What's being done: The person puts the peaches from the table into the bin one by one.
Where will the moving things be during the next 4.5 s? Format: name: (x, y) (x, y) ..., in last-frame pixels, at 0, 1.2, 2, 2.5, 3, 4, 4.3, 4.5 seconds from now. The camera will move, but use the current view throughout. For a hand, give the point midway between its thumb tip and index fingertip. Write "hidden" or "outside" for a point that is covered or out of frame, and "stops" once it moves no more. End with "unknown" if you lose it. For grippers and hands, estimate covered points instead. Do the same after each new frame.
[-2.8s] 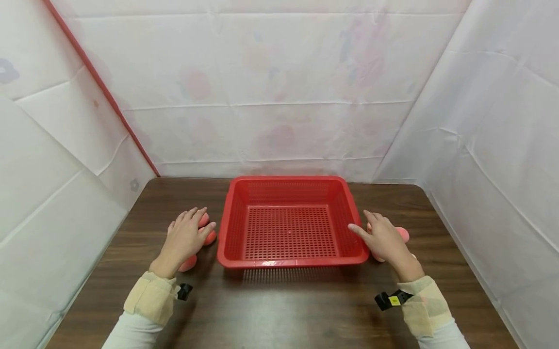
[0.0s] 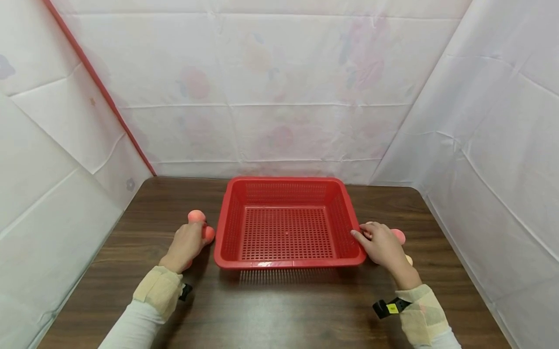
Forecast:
small pink peach: (208, 234) (204, 217) (209, 192) (223, 180) (240, 178) (262, 184) (266, 190) (267, 195)
left hand: (199, 234) (192, 217) (198, 193) (216, 181) (233, 179) (257, 185) (259, 190) (259, 196)

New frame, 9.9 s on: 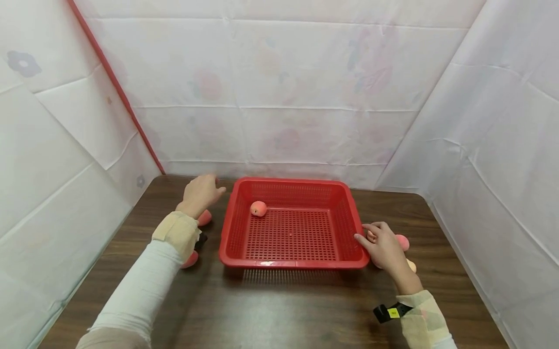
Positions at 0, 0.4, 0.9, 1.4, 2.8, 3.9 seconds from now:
left hand: (212, 188) (206, 188) (202, 197) (200, 205) (194, 216) (192, 216)

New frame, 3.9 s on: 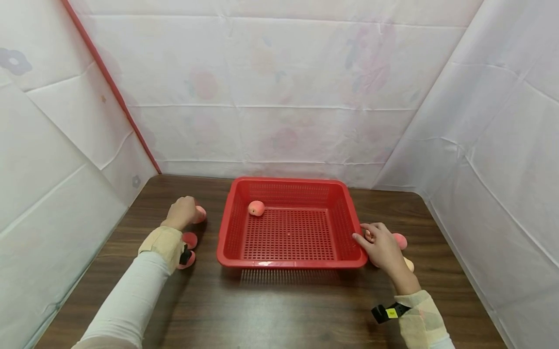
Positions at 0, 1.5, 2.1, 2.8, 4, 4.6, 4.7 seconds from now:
small pink peach: (198, 214) (198, 202) (203, 198) (208, 191) (226, 183) (235, 182) (236, 182)
left hand: (188, 216) (187, 198) (193, 194) (198, 187) (218, 181) (227, 180) (228, 181)

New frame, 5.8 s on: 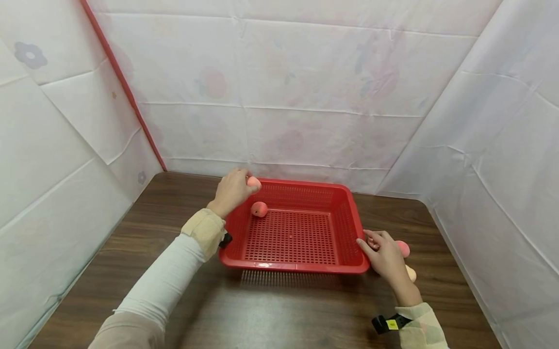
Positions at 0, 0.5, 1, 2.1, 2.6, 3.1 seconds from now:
small pink peach: (253, 184) (259, 186) (264, 188) (273, 200) (275, 203) (276, 207)
left hand: (247, 184) (253, 184) (259, 186) (269, 197) (270, 201) (270, 205)

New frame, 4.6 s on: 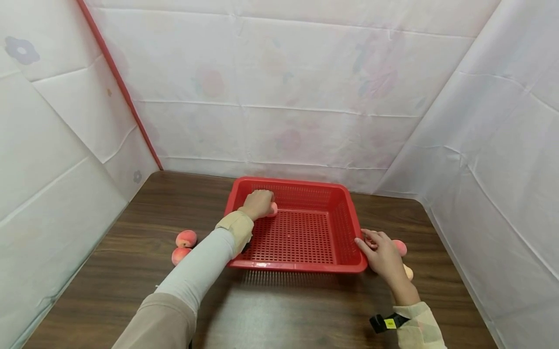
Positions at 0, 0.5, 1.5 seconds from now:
left hand: (263, 208) (265, 204) (268, 197)

